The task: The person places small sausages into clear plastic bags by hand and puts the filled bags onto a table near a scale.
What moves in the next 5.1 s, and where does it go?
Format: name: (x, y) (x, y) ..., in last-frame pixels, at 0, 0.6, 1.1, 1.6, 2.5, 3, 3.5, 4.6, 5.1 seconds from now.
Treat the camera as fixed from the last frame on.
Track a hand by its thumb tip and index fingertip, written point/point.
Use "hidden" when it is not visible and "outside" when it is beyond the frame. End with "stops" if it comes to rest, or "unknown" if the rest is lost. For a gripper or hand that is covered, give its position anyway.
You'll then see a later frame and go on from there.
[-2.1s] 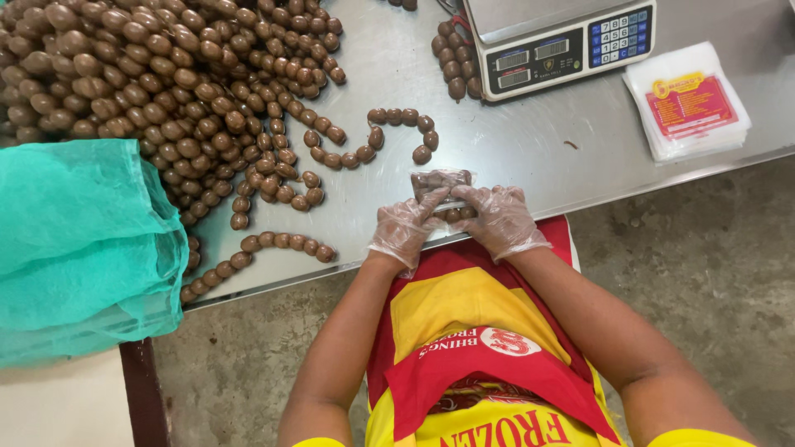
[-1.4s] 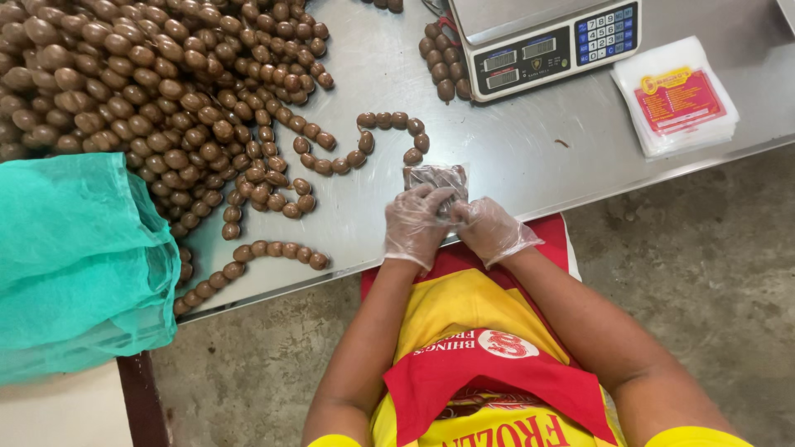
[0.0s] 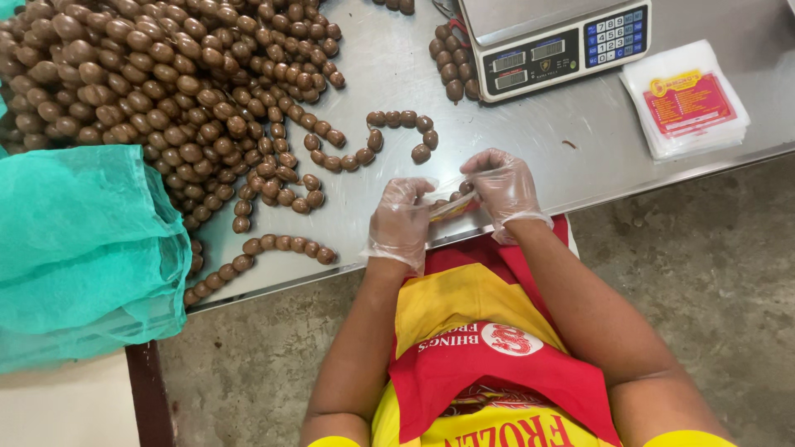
printed plastic bag of sausages: (451, 204) (450, 197) (450, 206) (441, 216) (521, 165) outside hidden hidden hidden
string of small brown sausages: (374, 140) (374, 140) (374, 140) (374, 140) (374, 140) (374, 140) (374, 140) (407, 159) (423, 208)
left hand: (422, 206)/(430, 190) (454, 217)/(447, 183) (437, 210)/(437, 196) (411, 235)/(413, 225) (500, 158)/(499, 140) (539, 137)/(544, 125) (544, 125)/(546, 113) (434, 158)/(435, 168) (406, 182)/(367, 161)
right hand: (466, 175)/(466, 170) (493, 169)/(497, 150) (450, 198)/(455, 192) (457, 204)/(466, 210) (532, 156)/(522, 147) outside outside (460, 176)/(471, 155) (446, 190)/(447, 151)

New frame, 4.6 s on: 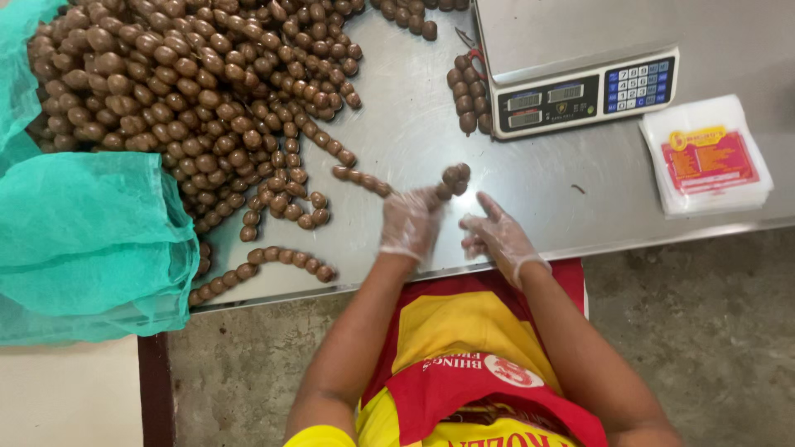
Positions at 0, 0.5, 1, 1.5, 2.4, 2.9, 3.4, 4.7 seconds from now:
string of small brown sausages: (416, 192) (428, 242) (435, 212) (555, 23) (583, 13) (550, 8) (481, 149) (449, 258)
left hand: (441, 199)/(442, 208) (412, 218)/(376, 192) (401, 209)/(384, 190) (404, 217)/(401, 209) (401, 196)/(396, 197) (401, 198)/(396, 199) (452, 179)/(452, 163) (434, 276)/(433, 240)
right hand: (465, 222)/(480, 197) (451, 233)/(456, 194) (438, 231)/(448, 237) outside outside (561, 35)/outside (473, 138)/(473, 125) (470, 276)/(480, 230)

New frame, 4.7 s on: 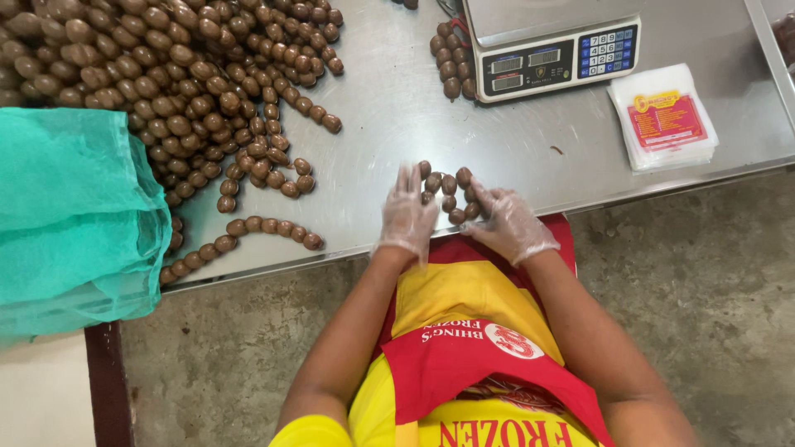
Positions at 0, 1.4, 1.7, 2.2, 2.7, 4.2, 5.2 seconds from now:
clear plastic bag with red and yellow label: (663, 118) (690, 85) (606, 136) (523, 150) (498, 199) (424, 206) (449, 170)
left hand: (427, 229)/(424, 195) (486, 192)/(470, 147) (575, 145)/(574, 116) (485, 179)/(489, 169) (464, 207)/(474, 182) (406, 207)/(409, 212) (438, 181)/(427, 176)
right hand: (463, 221)/(471, 177) (695, 67)/(702, 74) (605, 117)/(613, 106) (507, 187)/(508, 189) (473, 213)/(466, 205) (437, 212)/(453, 213) (457, 197)/(462, 187)

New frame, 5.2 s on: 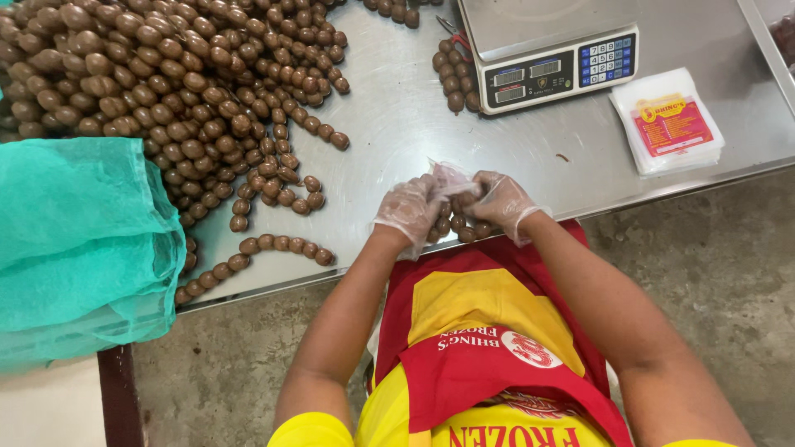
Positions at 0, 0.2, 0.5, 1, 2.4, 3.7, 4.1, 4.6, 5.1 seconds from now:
string of small brown sausages: (458, 225) (458, 213) (456, 218) (448, 211) (471, 172) (477, 209) (469, 211) (465, 218) hidden
clear plastic bag with red and yellow label: (452, 184) (455, 181) (455, 188) (450, 190) (457, 181) (460, 193) (455, 192) (456, 207) (444, 226)
left hand: (442, 195)/(431, 190) (459, 223)/(436, 195) (446, 208)/(433, 201) (453, 234)/(442, 193) (465, 196)/(471, 188) (433, 193)/(431, 188) (449, 219)/(436, 177) (451, 222)/(452, 202) (436, 239)/(437, 224)
right hand: (461, 210)/(465, 200) (465, 192)/(475, 190) (454, 217)/(468, 204) (453, 199)/(469, 189) (475, 210)/(476, 208) (480, 181)/(482, 169) (477, 171)/(480, 158) (490, 206)/(494, 174) (457, 225)/(466, 218)

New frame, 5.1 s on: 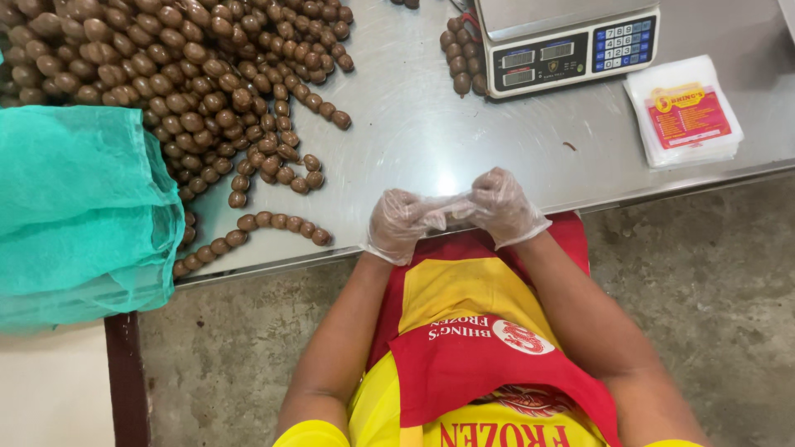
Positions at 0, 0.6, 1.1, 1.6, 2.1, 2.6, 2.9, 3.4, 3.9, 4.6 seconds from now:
clear plastic bag with red and yellow label: (447, 209) (461, 211) (462, 211) (588, 185) outside outside hidden hidden hidden hidden
string of small brown sausages: (313, 102) (313, 102) (313, 102) (313, 102) (313, 102) (313, 102) (313, 102) (328, 81) (328, 142) (419, 194)
left hand: (438, 222)/(440, 206) (463, 232)/(461, 212) (462, 203)/(461, 191) (560, 170)/(560, 163) (569, 159)/(569, 153) (561, 159)/(571, 140) (560, 161)/(565, 148) (367, 108)/(379, 86) (396, 148)/(401, 159) (435, 232)/(445, 219)
right hand: (460, 208)/(470, 200) (459, 198)/(450, 173) (475, 197)/(472, 187) (612, 167)/(591, 156) outside outside outside (600, 159)/(608, 148) (545, 182)/(546, 176) (445, 200)/(436, 181)

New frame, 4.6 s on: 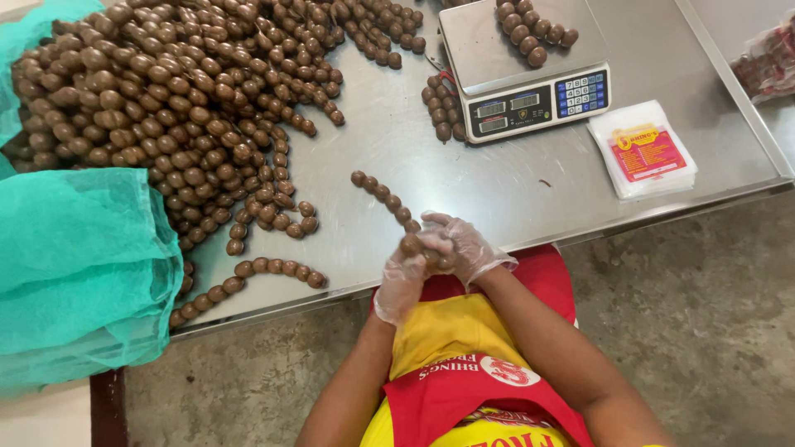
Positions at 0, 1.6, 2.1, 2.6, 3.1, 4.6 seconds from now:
string of small brown sausages: (407, 223) outside outside outside outside (440, 226)
left hand: (422, 256)/(430, 244) (380, 242)/(375, 232) (373, 232)/(371, 223) (374, 227)/(371, 220) (373, 225)/(371, 217) (422, 226)/(417, 201)
right hand: (432, 228)/(423, 212) outside outside unknown

